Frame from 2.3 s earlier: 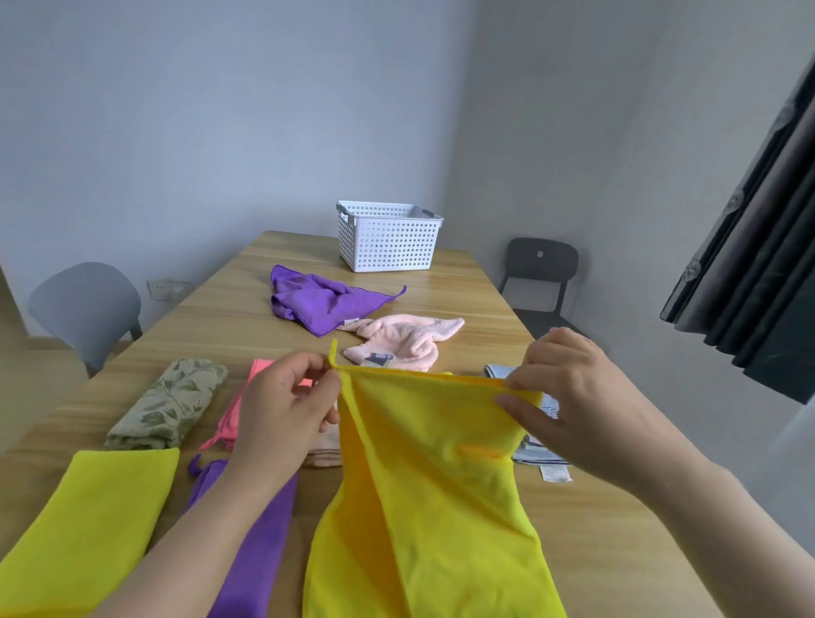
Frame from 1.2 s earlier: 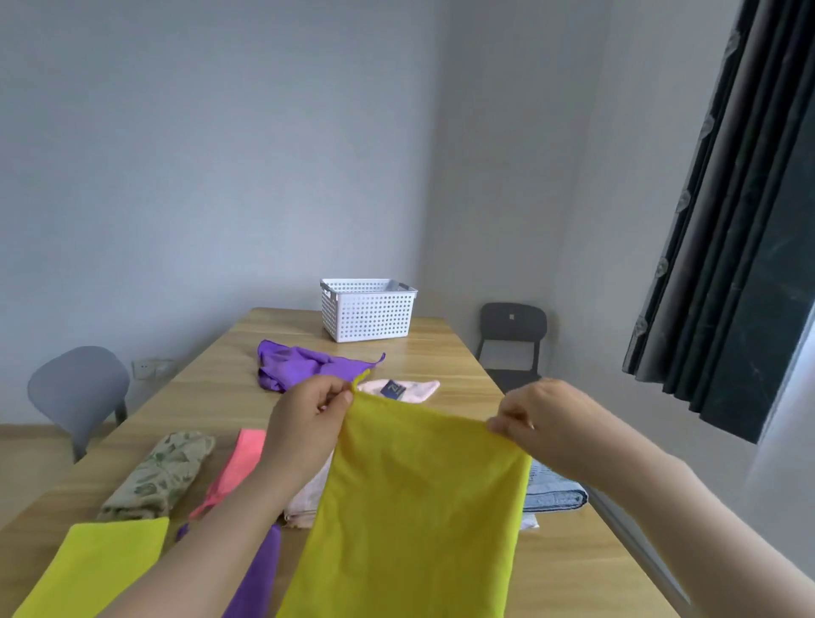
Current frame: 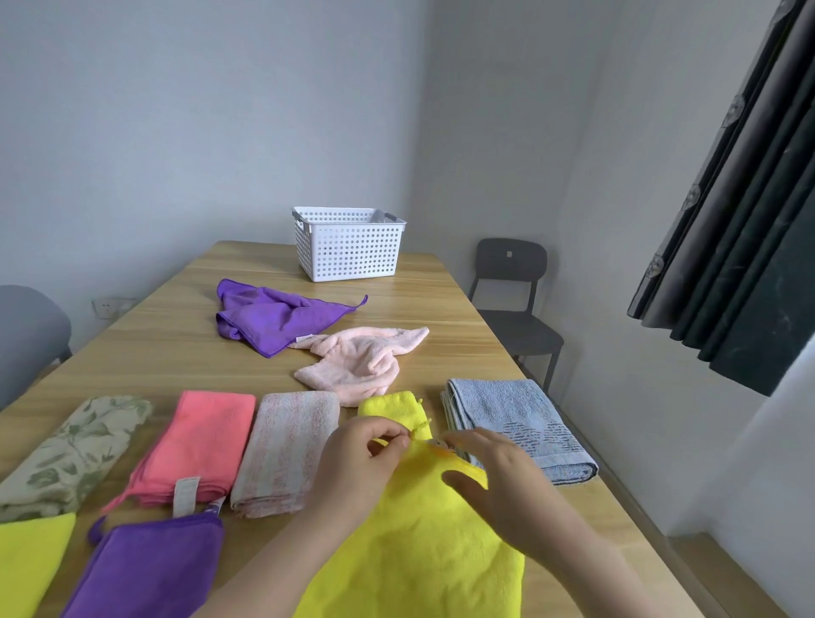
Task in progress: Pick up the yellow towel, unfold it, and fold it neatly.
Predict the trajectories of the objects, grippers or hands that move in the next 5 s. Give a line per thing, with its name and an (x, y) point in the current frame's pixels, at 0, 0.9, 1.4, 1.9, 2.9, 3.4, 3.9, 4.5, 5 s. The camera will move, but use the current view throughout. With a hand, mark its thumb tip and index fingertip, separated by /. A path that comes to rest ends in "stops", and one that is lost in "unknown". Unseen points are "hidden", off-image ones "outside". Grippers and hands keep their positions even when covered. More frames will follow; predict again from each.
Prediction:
yellow towel: (423, 542) (429, 564) (436, 563) (451, 573) (467, 587) (434, 583) outside (429, 602) (429, 601)
left hand: (406, 437)/(414, 441) (377, 506)/(374, 511) (366, 529)/(318, 564) (369, 561)/(370, 572) (283, 574)/(291, 575) (172, 508)/(195, 471) (261, 481)/(270, 482) (404, 587)/(401, 555) outside/(391, 587)
right hand: (439, 464)/(433, 425) (447, 411)/(444, 423) (457, 394)/(452, 407) (502, 375)/(499, 398) (630, 376)/(617, 400) (639, 445)/(630, 479) (577, 486)/(570, 503) (541, 521)/(541, 511) (551, 545)/(542, 549)

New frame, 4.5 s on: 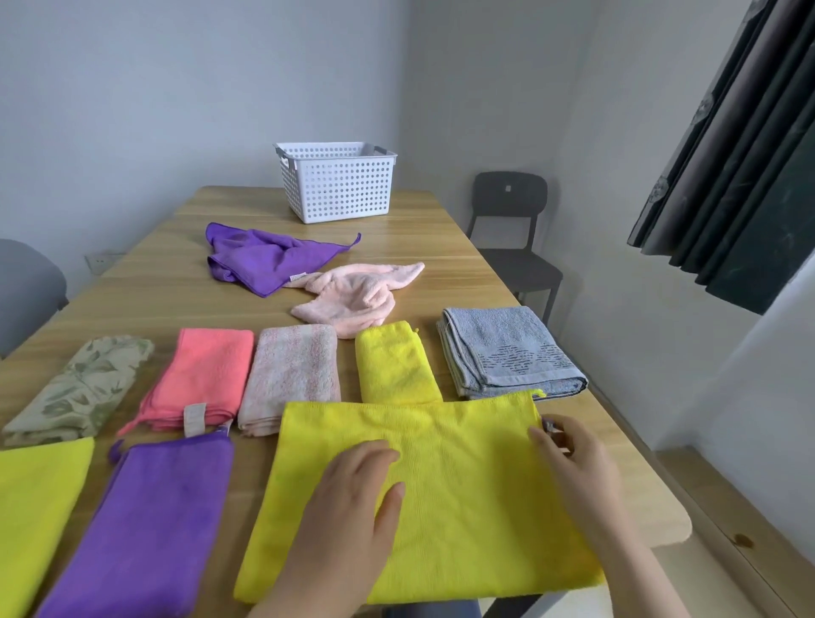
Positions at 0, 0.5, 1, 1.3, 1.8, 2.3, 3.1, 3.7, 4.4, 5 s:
yellow towel: (427, 497) (427, 497) (371, 502) (320, 516) (299, 543) (350, 508) (340, 505) (345, 508) (344, 520) (346, 525)
left hand: (401, 483)/(399, 460) (425, 516)/(393, 490) (290, 470)/(300, 459) (263, 467)/(278, 457) (240, 463)/(258, 453) (308, 467)/(286, 434) (285, 451)/(291, 425) (291, 479)/(294, 443) (278, 495)/(282, 452) (293, 611)/(327, 488)
right hand: (530, 427)/(531, 419) (539, 445)/(530, 449) (433, 414)/(428, 414) (346, 440)/(336, 434) (296, 469)/(282, 463) (412, 474)/(395, 460) (393, 599)/(390, 518) (422, 593)/(403, 568) outside/(422, 611) outside/(384, 525)

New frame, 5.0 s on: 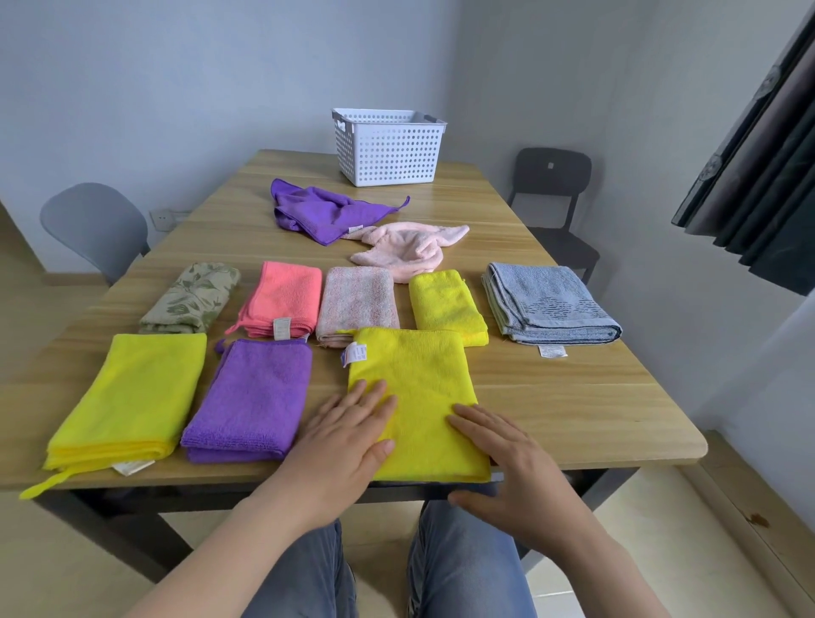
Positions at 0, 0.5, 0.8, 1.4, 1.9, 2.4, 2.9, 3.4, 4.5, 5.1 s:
yellow towel: (415, 405) (420, 409) (425, 404) (423, 398) (418, 408) (428, 411) (408, 423) (384, 422) (377, 424) (364, 417)
left hand: (386, 442)/(396, 383) (396, 475)/(397, 412) (398, 461)/(387, 396) (372, 351)/(355, 376) (367, 351)/(350, 375) (408, 359)/(402, 362) (388, 386)/(378, 368) (356, 380)/(349, 365) (352, 405)/(352, 409) (339, 273)/(342, 263)
right hand: (448, 494)/(443, 412) (489, 447)/(467, 428) (488, 403)/(490, 417) (467, 353)/(483, 376) (463, 352)/(484, 385) (459, 351)/(485, 382) (443, 377)/(454, 390) (404, 379)/(413, 379) (384, 386)/(384, 374) (411, 276)/(410, 266)

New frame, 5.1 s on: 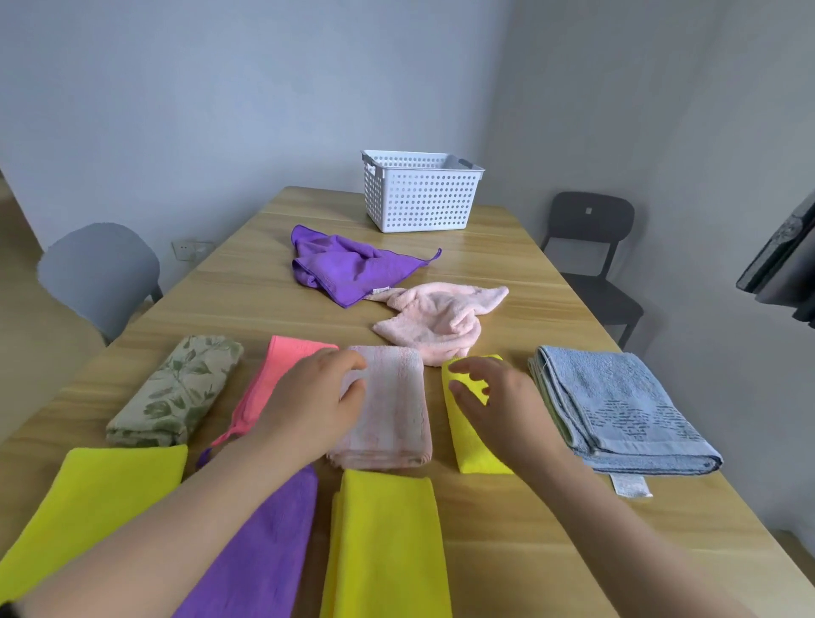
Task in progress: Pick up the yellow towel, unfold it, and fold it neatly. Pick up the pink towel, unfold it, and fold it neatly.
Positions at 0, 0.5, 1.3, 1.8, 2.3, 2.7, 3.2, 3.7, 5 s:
pale pink towel: (437, 319) (437, 319) (427, 320) (479, 298) (554, 539) outside outside (569, 601) (588, 594)
left hand: (359, 376)/(364, 358) (360, 308)/(353, 291) (401, 305)/(394, 279) (463, 284)/(446, 294) (501, 473)/(490, 443) (506, 576)/(501, 560) (524, 584)/(519, 597) (507, 508)/(487, 510) (441, 452)/(442, 448)
right hand: (450, 382)/(448, 365) (430, 328)/(446, 287) (450, 309)/(445, 299) (502, 273)/(496, 242) (589, 509)/(614, 493) (598, 558)/(591, 538) (553, 575)/(513, 541) (691, 507)/(750, 528) (664, 454)/(645, 419)

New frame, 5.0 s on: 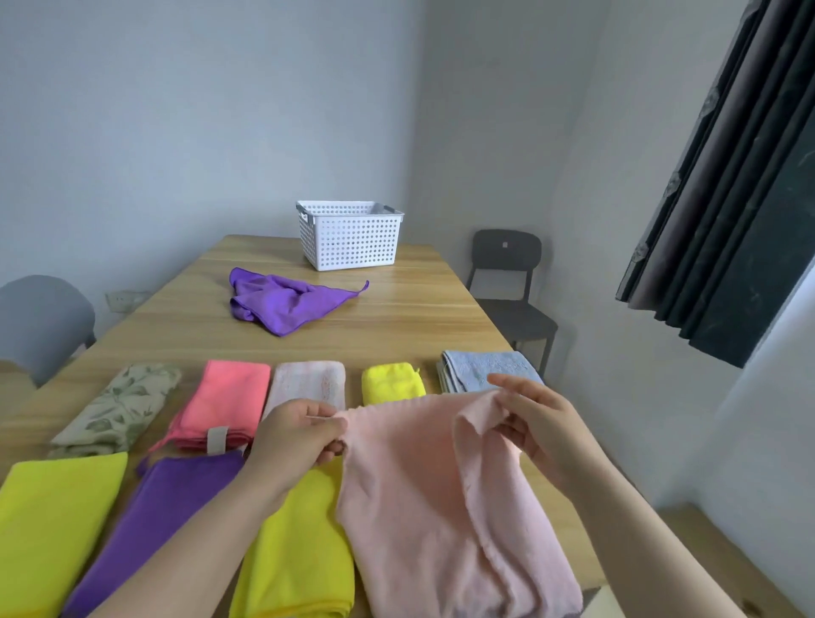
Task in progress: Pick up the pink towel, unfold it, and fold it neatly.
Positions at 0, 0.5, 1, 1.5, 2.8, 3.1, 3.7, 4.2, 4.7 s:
pale pink towel: (448, 507) (446, 519) (419, 533) (417, 545) (446, 491) (500, 453) (534, 408) (497, 442) (480, 445)
left hand: (341, 422)/(340, 416) (355, 451)/(354, 445) (367, 462)/(367, 456) (367, 470)/(346, 472) (357, 380)/(351, 379) (373, 304)/(375, 299) (338, 155)/(342, 146) (376, 257)/(373, 250) (420, 331)/(420, 328)
right hand: (493, 400)/(482, 379) (471, 471)/(452, 420) (412, 455)/(438, 477) (385, 456)/(416, 469) (489, 391)/(540, 399) (573, 288)/(586, 314) (696, 155)/(682, 187) (587, 262)/(591, 271) (551, 337)/(546, 344)

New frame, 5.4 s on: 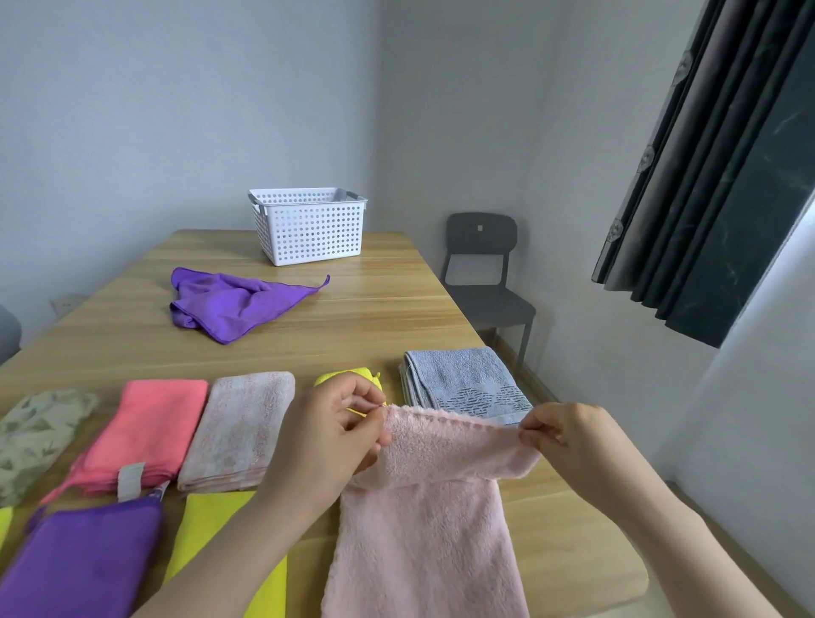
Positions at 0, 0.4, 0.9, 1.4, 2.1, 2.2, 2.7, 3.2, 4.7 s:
pale pink towel: (430, 516) (427, 531) (426, 558) (430, 552) (425, 550) (426, 547) (442, 524) (455, 507) (519, 466)
left hand: (379, 411)/(381, 409) (391, 426)/(393, 425) (422, 446)/(422, 446) (416, 490)/(415, 479) (421, 489)/(391, 479) (415, 480)/(399, 479) (416, 501)/(408, 480) (410, 502)/(430, 492) (430, 541)/(428, 527)
right hand: (526, 435)/(518, 441) (527, 443)/(525, 444) (434, 464)/(425, 458) (480, 419)/(466, 436) (484, 378)/(481, 398) (488, 368)/(484, 389) (496, 322)/(487, 343) (520, 288)/(512, 315) (605, 171)/(589, 209)

